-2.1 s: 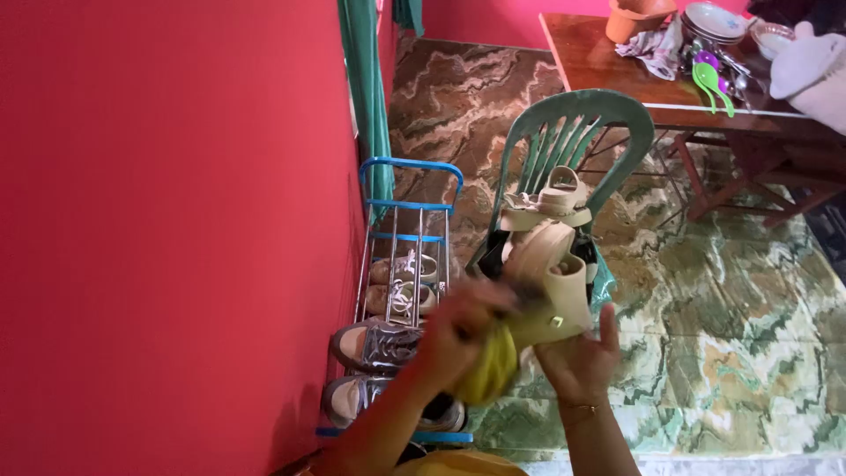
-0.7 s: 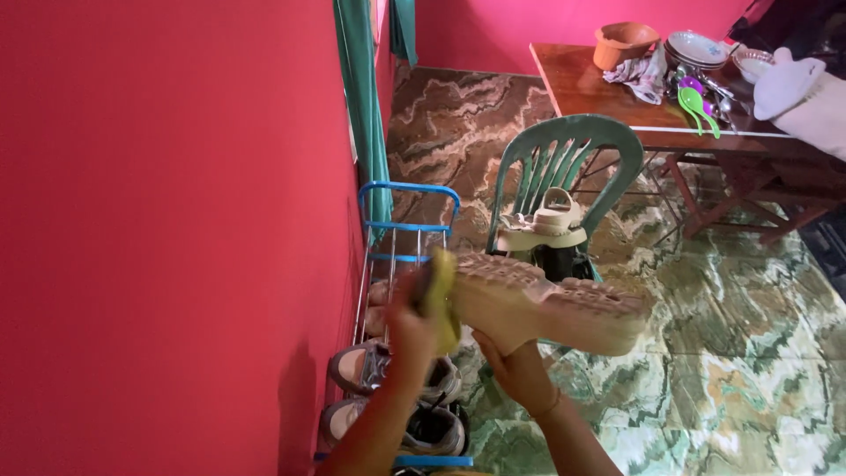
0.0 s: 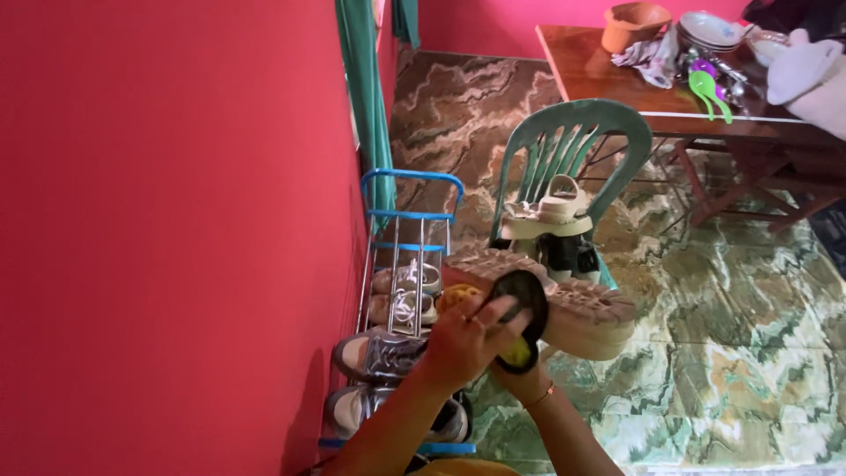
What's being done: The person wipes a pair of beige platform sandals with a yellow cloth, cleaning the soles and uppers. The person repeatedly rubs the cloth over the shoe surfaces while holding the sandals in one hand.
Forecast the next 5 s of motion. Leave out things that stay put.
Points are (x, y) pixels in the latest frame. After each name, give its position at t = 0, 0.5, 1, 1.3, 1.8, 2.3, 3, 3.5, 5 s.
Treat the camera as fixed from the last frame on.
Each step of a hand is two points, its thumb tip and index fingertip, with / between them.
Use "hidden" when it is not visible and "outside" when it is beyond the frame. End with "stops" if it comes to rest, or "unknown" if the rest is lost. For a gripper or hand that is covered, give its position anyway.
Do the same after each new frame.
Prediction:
beige platform slide sandal: (555, 307) (551, 312) (550, 320) (553, 323) (524, 283) (567, 278) (549, 265) (512, 261) (523, 319)
yellow and black cloth: (513, 317) (507, 337) (480, 313) (502, 320) (469, 341) (471, 361) (498, 298) (510, 325) (456, 300)
left hand: (459, 302)/(451, 307) (509, 337)/(518, 344) (446, 299)/(452, 290) (492, 319)/(498, 305) (467, 328)/(466, 314) (468, 337)/(475, 315) (508, 321)/(500, 287) (499, 323)/(498, 312) (460, 311)/(458, 293)
right hand: (477, 340)/(477, 330) (496, 349)/(493, 336) (502, 357)/(497, 350) (497, 364)/(495, 337) (577, 301)/(549, 280) (607, 293)/(592, 273) (591, 289)/(567, 267) (536, 318)/(545, 273) (468, 343)/(474, 301)

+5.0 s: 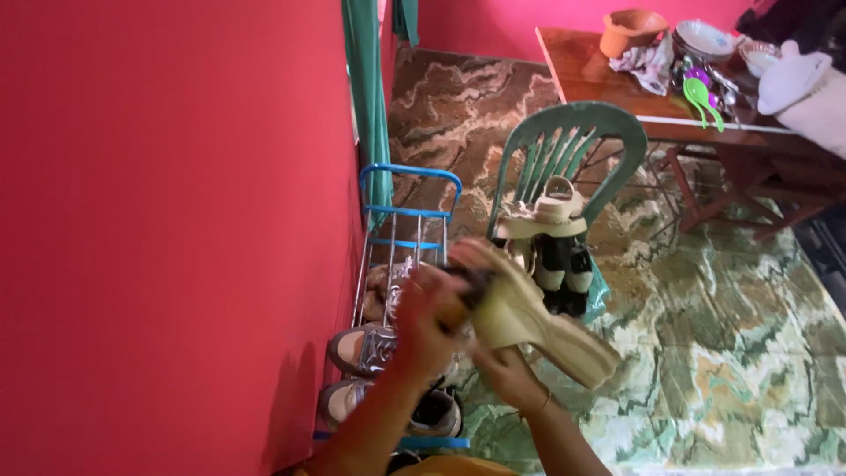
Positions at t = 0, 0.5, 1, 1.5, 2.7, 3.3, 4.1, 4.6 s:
beige platform slide sandal: (529, 315) (563, 328) (585, 344) (537, 315) (526, 306) (546, 258) (532, 267) (543, 288)
yellow and black cloth: (463, 294) (513, 308) (524, 324) (450, 267) (439, 278) (486, 327) (480, 289) (495, 307)
left hand: (466, 304)/(465, 286) (503, 304)/(489, 282) (520, 320)/(525, 314) (453, 288)/(448, 265) (440, 286)/(432, 274) (487, 335)/(479, 313) (482, 292)/(465, 267) (496, 322)/(492, 307)
right hand: (472, 336)/(479, 295) (467, 342)/(471, 318) (470, 342)/(474, 329) (475, 342)/(481, 322) (482, 351)/(483, 329) (606, 289)/(562, 252) (551, 289)/(535, 274) (505, 328)/(503, 303)

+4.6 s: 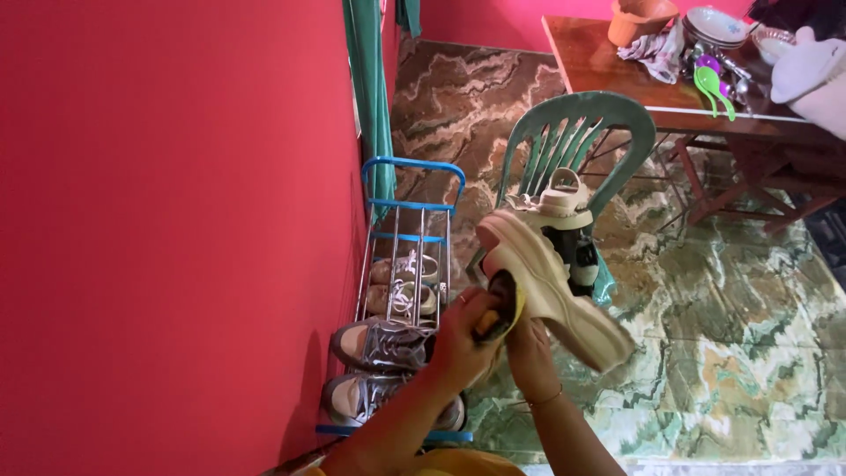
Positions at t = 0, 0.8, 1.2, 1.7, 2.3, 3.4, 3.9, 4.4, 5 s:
beige platform slide sandal: (549, 288) (563, 323) (568, 328) (572, 329) (522, 294) (471, 368) (478, 334) (505, 276) (522, 264)
yellow and black cloth: (500, 307) (509, 300) (512, 307) (513, 316) (496, 336) (478, 285) (433, 264) (461, 319) (481, 297)
left hand: (501, 323)/(497, 307) (492, 296)/(495, 289) (499, 304)/(503, 295) (500, 311)/(494, 302) (493, 339)/(502, 320) (485, 295)/(484, 273) (452, 306)/(459, 297) (456, 261)/(462, 265) (489, 301)/(470, 278)
right hand: (510, 328)/(508, 303) (479, 340)/(476, 326) (478, 338)/(485, 354) (492, 358)/(494, 339) (518, 357)/(510, 339) (478, 370)/(492, 370) (521, 346)/(511, 328) (543, 269)/(524, 266) (571, 272)/(543, 259)

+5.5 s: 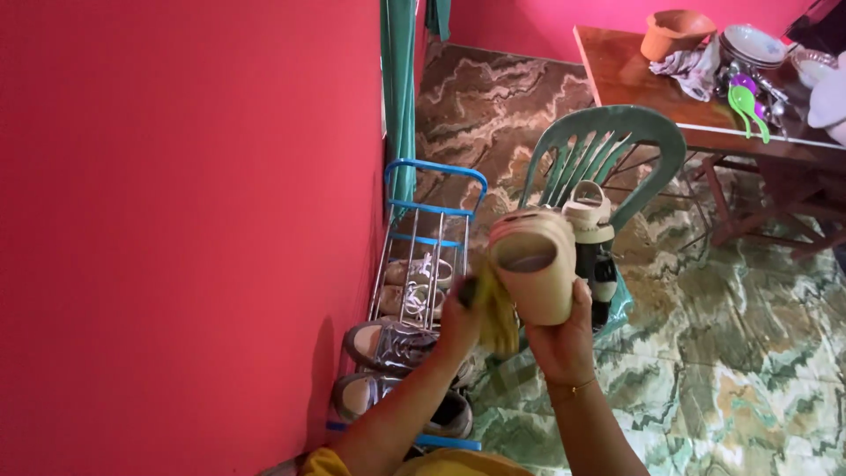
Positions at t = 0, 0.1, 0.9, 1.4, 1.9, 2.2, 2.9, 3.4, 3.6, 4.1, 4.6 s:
beige platform slide sandal: (534, 264) (534, 269) (560, 292) (546, 303) (553, 303) (556, 325) (522, 289) (517, 288) (525, 274) (541, 270) (561, 275)
yellow and black cloth: (492, 307) (482, 333) (547, 336) (555, 358) (549, 352) (516, 308) (477, 285) (450, 267) (526, 326) (532, 335) (524, 330)
left hand: (484, 294)/(474, 275) (478, 303)/(471, 287) (538, 339)/(544, 327) (525, 347)/(531, 340) (529, 337)/(541, 339) (511, 305)/(512, 309) (477, 293)/(478, 275) (447, 273)/(448, 257) (514, 320)/(524, 318) (535, 354)/(530, 329) (531, 347)/(514, 319)
right hand: (584, 280)/(558, 265) (582, 281)/(557, 268) (489, 329)/(496, 316) (494, 345)/(491, 329) (504, 360)/(504, 345) (488, 357)/(489, 325) (608, 304)/(527, 281) (613, 302)/(538, 269) (614, 296)/(531, 285) (633, 295)/(556, 269) (638, 295)/(586, 267)

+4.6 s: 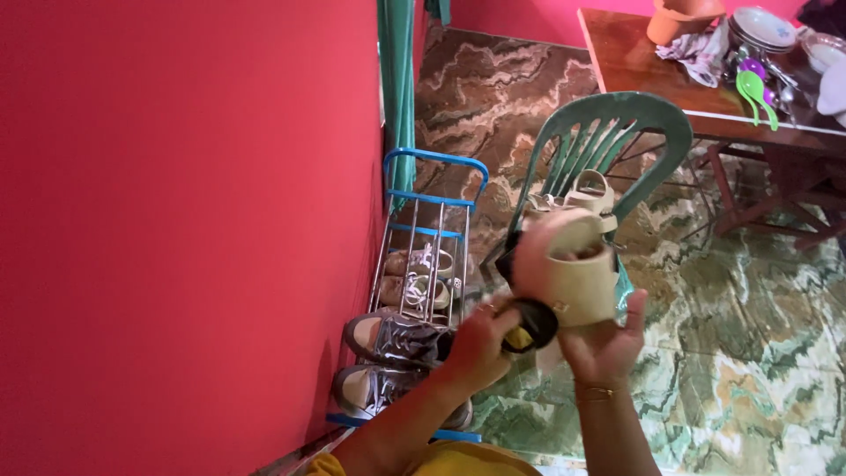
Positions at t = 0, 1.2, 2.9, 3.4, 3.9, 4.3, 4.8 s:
beige platform slide sandal: (564, 271) (554, 295) (544, 296) (536, 296) (541, 299) (566, 313) (550, 275)
yellow and black cloth: (526, 327) (466, 289) (436, 262) (459, 265) (445, 264) (507, 292) (510, 344)
left hand: (533, 343)/(516, 315) (459, 285)/(455, 257) (430, 268)/(426, 245) (452, 278)/(463, 259) (446, 273)/(437, 277) (495, 303)/(493, 282) (504, 341)/(494, 315)
right hand: (642, 293)/(590, 264) (489, 316)/(495, 298) (479, 327)/(482, 313) (480, 326)/(478, 309) (483, 329)/(481, 309) (477, 344)/(473, 328) (592, 295)/(559, 264)

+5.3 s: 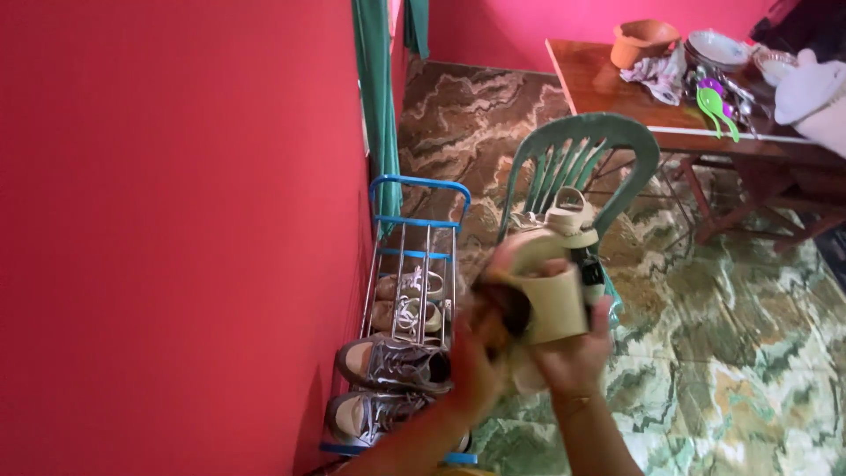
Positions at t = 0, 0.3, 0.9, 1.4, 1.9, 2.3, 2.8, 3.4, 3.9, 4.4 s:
beige platform slide sandal: (545, 291) (554, 285) (527, 286) (537, 283) (525, 281) (546, 322) (559, 333) (540, 317) (553, 322) (538, 309)
yellow and black cloth: (500, 315) (501, 352) (471, 305) (503, 310) (537, 342) (499, 308) (502, 312) (491, 293) (494, 306) (476, 287)
left hand: (497, 328)/(485, 303) (478, 335)/(477, 335) (477, 306)/(458, 274) (522, 352)/(516, 311) (534, 372)/(535, 355) (522, 331)/(505, 299) (510, 313)/(526, 290) (471, 303)/(478, 295) (441, 293)/(474, 279) (440, 287)/(438, 285)
right hand: (609, 299)/(559, 270) (610, 294)/(578, 267) (595, 282)/(541, 247) (568, 301)/(520, 294) (508, 336)/(520, 308) (492, 353)/(488, 350) (487, 351)/(480, 345) (480, 357)/(470, 343) (483, 347)/(471, 324) (485, 349)/(484, 332)

